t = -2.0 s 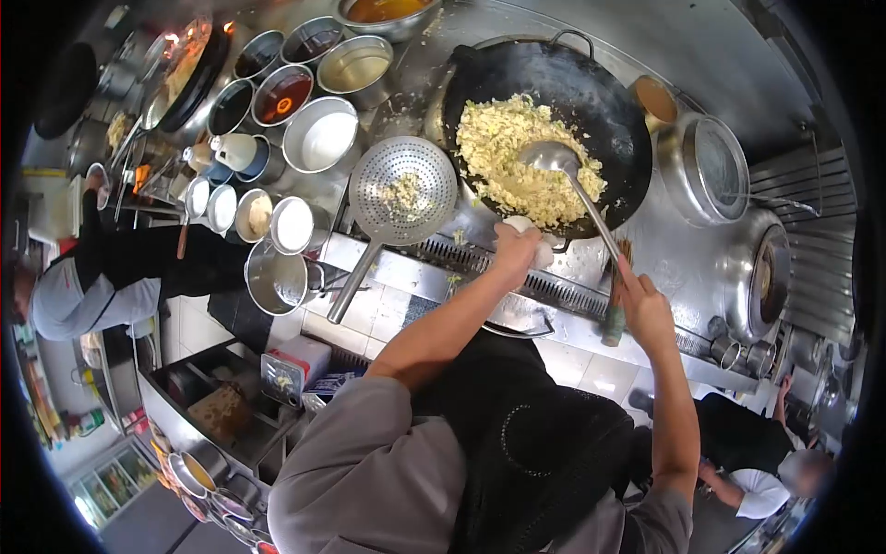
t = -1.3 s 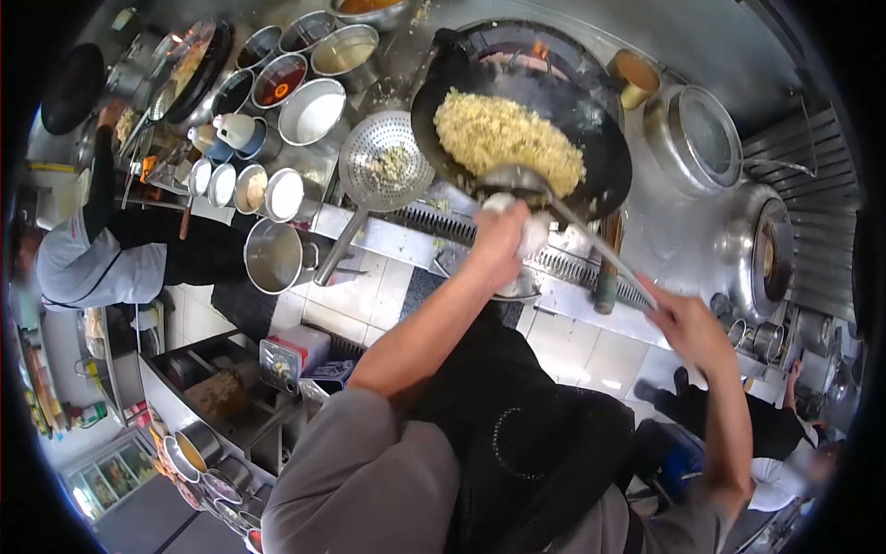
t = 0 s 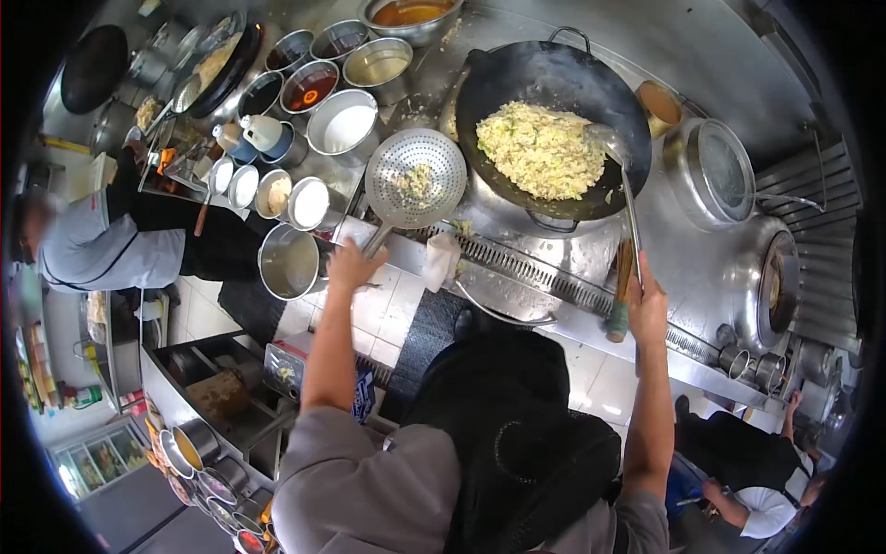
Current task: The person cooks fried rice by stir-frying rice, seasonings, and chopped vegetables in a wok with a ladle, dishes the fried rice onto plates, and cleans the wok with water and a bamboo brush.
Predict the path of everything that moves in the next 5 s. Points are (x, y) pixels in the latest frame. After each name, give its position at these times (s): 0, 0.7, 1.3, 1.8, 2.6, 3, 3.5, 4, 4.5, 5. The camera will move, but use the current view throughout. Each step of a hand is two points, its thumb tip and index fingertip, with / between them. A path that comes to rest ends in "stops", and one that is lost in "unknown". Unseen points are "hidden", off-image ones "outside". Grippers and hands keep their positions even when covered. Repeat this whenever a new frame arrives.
black wok: (552, 130) (552, 130) (552, 130) (552, 130) (552, 130) (552, 130) (544, 122) (557, 136) (542, 164) (541, 177)
long steel ladle: (627, 194) (646, 209) (627, 208) (640, 170) (624, 197) (614, 163) (569, 152) (642, 199) (583, 243) (590, 255)
perforated steel strainer: (413, 184) (509, 111) (536, 90) (387, 153) (402, 188) stops
white cloth: (442, 259) (442, 259) (442, 259) (442, 259) (455, 246) (509, 215) (519, 218) (529, 225) (519, 285) (510, 314)
left hand: (377, 253)/(351, 236) (458, 226)/(441, 206) (494, 200)/(481, 178) (398, 270)/(384, 266) (459, 244)/(446, 224) (502, 184)/(515, 194) (529, 209)/(527, 199) (538, 217)/(539, 212) (526, 272)/(527, 264) (520, 301)/(519, 292)
right hand: (635, 279)/(644, 250) (652, 300)/(660, 271) (637, 284)/(637, 252) (643, 225)/(649, 200) (677, 263)/(665, 229) (638, 232)/(643, 201) (602, 220)/(604, 187) (649, 282)/(660, 253) (622, 317)/(622, 282) (614, 324)/(622, 291)

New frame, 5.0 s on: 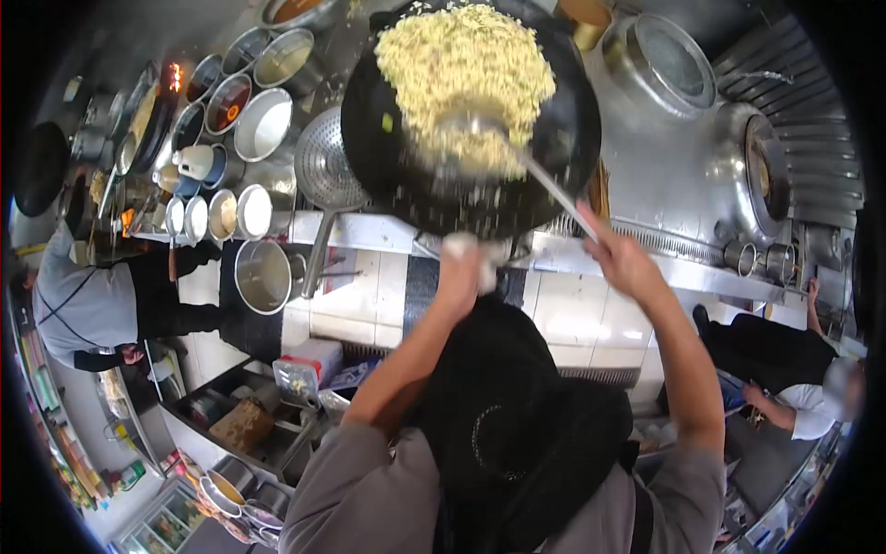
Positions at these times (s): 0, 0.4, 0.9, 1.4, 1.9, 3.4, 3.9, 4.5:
black wok: (471, 111) (474, 104) (453, 78) (470, 110) (459, 111) (547, 362) (574, 353) (518, 313)
long steel ladle: (537, 172) (547, 151) (571, 177) (522, 198) (558, 210) (397, 533) (424, 528) (391, 482)
white cloth: (473, 259) (478, 244) (413, 210) (428, 239) (451, 247) (443, 293) (535, 265) (416, 166)
left hand: (481, 243)/(478, 233) (484, 226)/(481, 218) (423, 202)/(398, 178) (442, 227)/(437, 204) (459, 238)/(458, 231) (455, 279)/(463, 282) (525, 260)/(532, 261) (447, 195)/(456, 208)
right hand: (589, 240)/(585, 200) (599, 223)/(591, 186) (589, 223)/(594, 198) (550, 207)/(561, 229) (581, 237)/(568, 221) (353, 482)/(373, 517) (368, 457)/(375, 497) (312, 395)/(326, 450)

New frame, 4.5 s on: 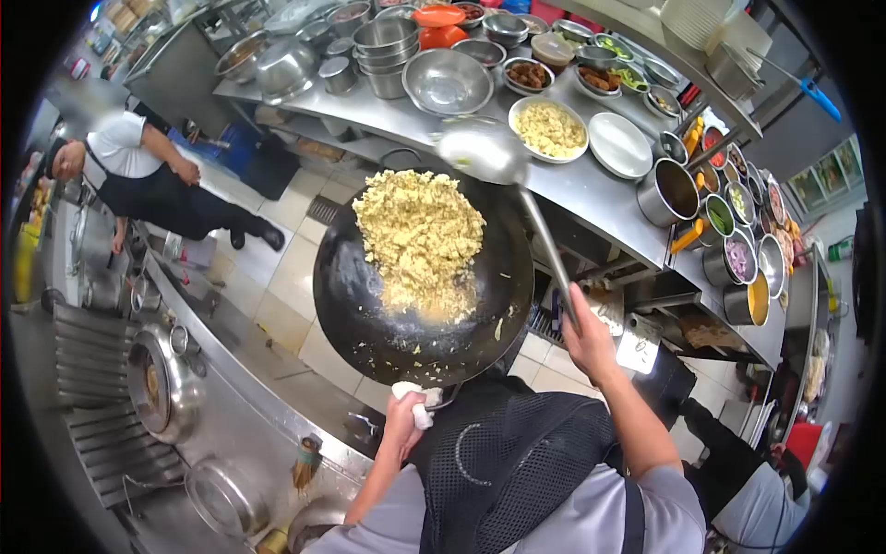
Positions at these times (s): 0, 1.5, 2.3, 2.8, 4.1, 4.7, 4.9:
black wok: (424, 277) (483, 254) (428, 237) (411, 245) (488, 275) (422, 152) (427, 127)
long steel ladle: (540, 229) (549, 319) (636, 186) (481, 294) (532, 324) (631, 179) (636, 167)
white cloth: (417, 402) (475, 365) (427, 361) (407, 351) (473, 380) (411, 280) (420, 244)
left hand: (418, 377)/(418, 367) (479, 357)/(476, 349) (433, 349)/(427, 342) (412, 331)/(415, 328) (478, 369)/(474, 360) (419, 268)/(413, 254) (425, 232)/(418, 221)
right hand: (559, 312)/(566, 275) (594, 348)/(573, 338) (634, 233)/(642, 204) (526, 365)/(528, 337) (593, 359)/(571, 345) (625, 220)/(636, 199) (625, 220)/(639, 195)

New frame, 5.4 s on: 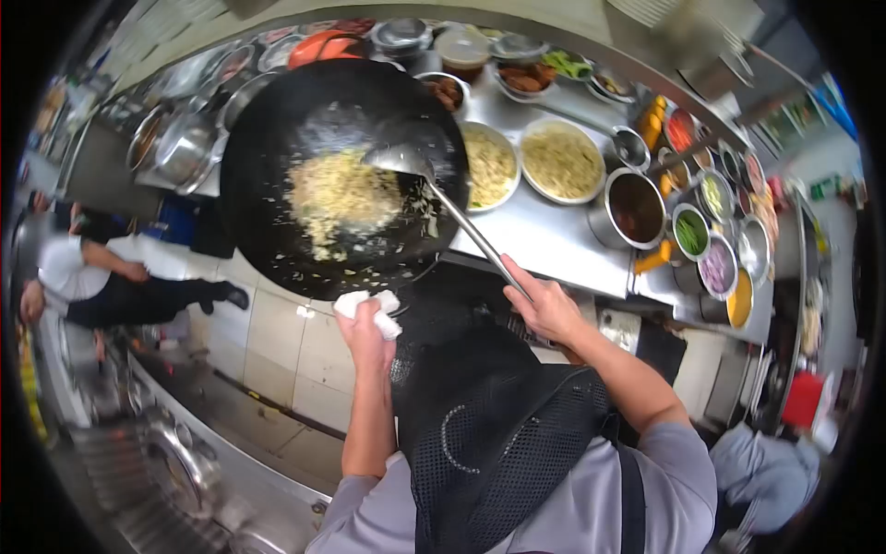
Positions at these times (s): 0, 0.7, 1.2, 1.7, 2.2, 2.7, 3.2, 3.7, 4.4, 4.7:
black wok: (345, 180) (333, 172) (314, 181) (320, 183) (322, 186) (324, 190) (318, 187) (334, 358) (381, 483) (366, 498)
long steel ladle: (457, 215) (410, 149) (428, 122) (442, 161) (405, 177) (481, 151) (524, 172) (392, 341) (288, 428) (268, 491)
white cloth: (371, 310) (410, 285) (403, 280) (400, 287) (399, 296) (400, 297) (391, 291) (409, 471) (413, 455) (373, 469)
left hand: (374, 298)/(360, 290) (407, 271)/(379, 259) (400, 267)/(358, 259) (398, 272)/(359, 260) (395, 281)/(363, 269) (396, 285)/(370, 275) (390, 276)/(364, 270) (397, 460)/(399, 451) (409, 455)/(409, 457) (372, 478)/(372, 472)
right hand: (510, 290)/(507, 249) (503, 170)/(471, 151) (526, 155)/(495, 132) (555, 190)/(520, 170) (524, 194)/(479, 179) (548, 208)/(534, 175) (611, 205)/(582, 187) (488, 321)/(460, 315) (313, 379)/(294, 386) (270, 475)/(265, 478)

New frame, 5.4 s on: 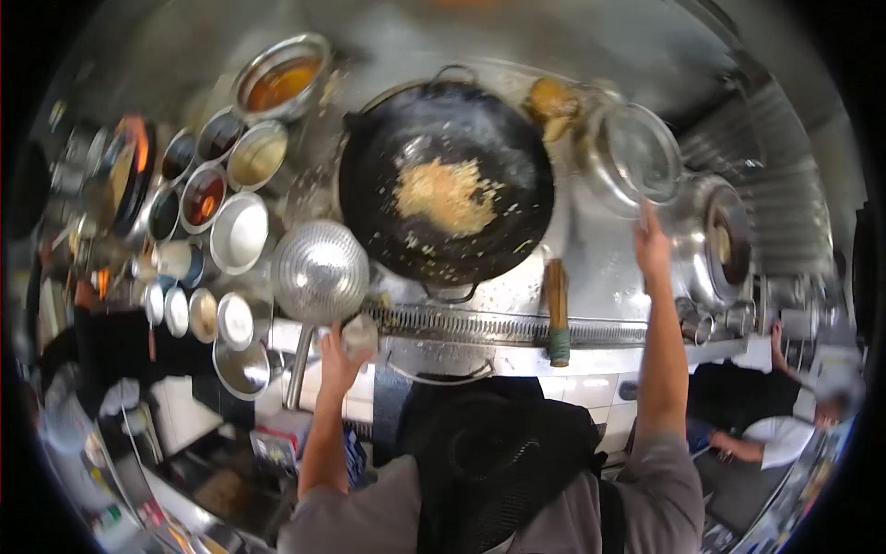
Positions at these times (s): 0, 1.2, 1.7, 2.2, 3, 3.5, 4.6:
long steel ladle: (623, 166) (667, 200) (672, 215) (600, 224) (627, 198) (674, 223) (410, 390)
perforated steel strainer: (318, 277) (318, 277) (317, 292) (447, 187) (294, 252) (313, 282) (325, 269)
left hand: (367, 347)/(341, 318) (396, 226)/(399, 212) (335, 390)/(333, 392) (439, 274)/(433, 282) (337, 348)/(299, 324) (318, 367)/(311, 352) (398, 395)/(376, 393)
right hand: (637, 222)/(648, 198) (668, 255)/(680, 229) (687, 237)/(687, 238) (616, 290)/(610, 251) (628, 287)/(638, 257) (680, 236)/(679, 244) (491, 345)/(475, 327)

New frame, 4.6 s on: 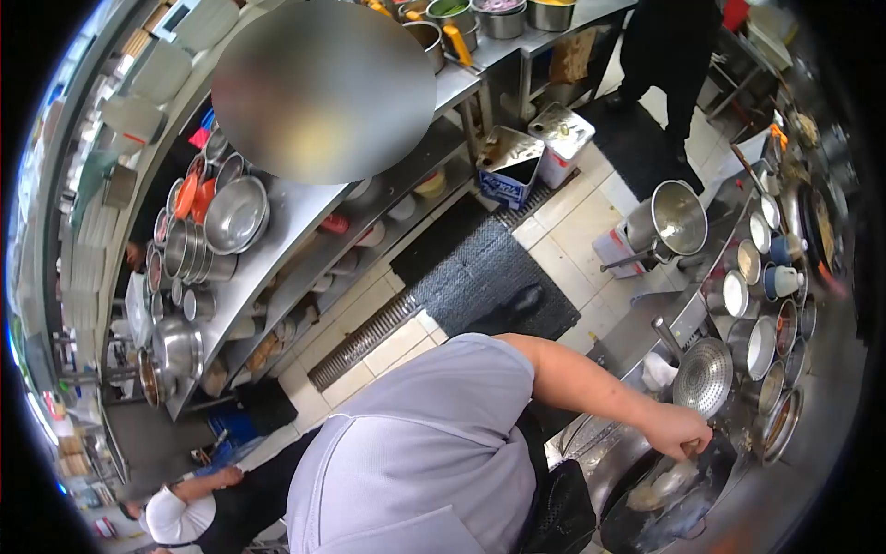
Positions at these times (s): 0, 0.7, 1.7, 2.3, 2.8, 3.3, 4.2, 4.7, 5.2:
long steel ladle: (678, 471) (703, 477) (739, 469) (733, 474) (731, 476) (698, 454) (670, 499) (646, 524) (560, 513)
bamboo wok brush: hidden (636, 496) (643, 531) (640, 492) (622, 493) (638, 461) (615, 546) outside outside
left hand: (679, 457)/(692, 446) (704, 451)/(706, 445) (748, 428)/(751, 436) (744, 432)/(747, 440) (742, 429)/(745, 444) (697, 419)/(684, 420) (631, 452)/(647, 448) (624, 459)/(644, 460) (553, 457)/(562, 460)
right hand: (630, 508)/(637, 497) (637, 522)/(651, 524) (656, 531)/(669, 542) (660, 507)/(668, 512) (641, 509)/(653, 515) (653, 496)/(674, 501) outside outside outside

